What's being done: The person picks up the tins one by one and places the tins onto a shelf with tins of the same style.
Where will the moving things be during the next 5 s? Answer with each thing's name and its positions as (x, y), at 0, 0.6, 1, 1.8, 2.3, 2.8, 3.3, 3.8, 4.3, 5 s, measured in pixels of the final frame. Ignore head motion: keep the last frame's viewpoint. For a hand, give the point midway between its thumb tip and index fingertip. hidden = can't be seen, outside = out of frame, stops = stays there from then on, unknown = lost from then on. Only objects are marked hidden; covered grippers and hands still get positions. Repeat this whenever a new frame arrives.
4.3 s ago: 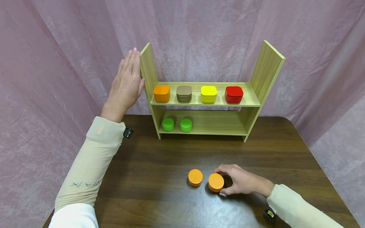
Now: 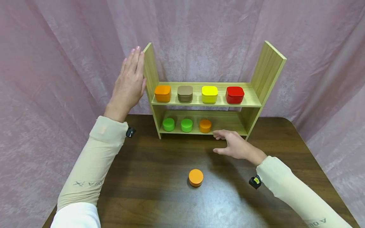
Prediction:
round orange tin: (196, 177) (196, 177) (196, 177) (196, 177) (202, 174) (216, 165) (226, 152) (228, 140) (228, 130) (228, 126)
right hand: (211, 141) (205, 165) (197, 175) (194, 177) (201, 174) (214, 166) (225, 153) (227, 141) (227, 132) (227, 127)

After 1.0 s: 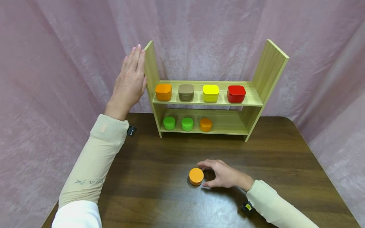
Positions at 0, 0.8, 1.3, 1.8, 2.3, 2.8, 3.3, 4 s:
round orange tin: (196, 176) (196, 177) (203, 174) (217, 165) (227, 151) (229, 139) (229, 129) (229, 125)
right hand: (198, 174) (195, 177) (202, 174) (215, 165) (226, 153) (228, 141) (228, 131) (228, 127)

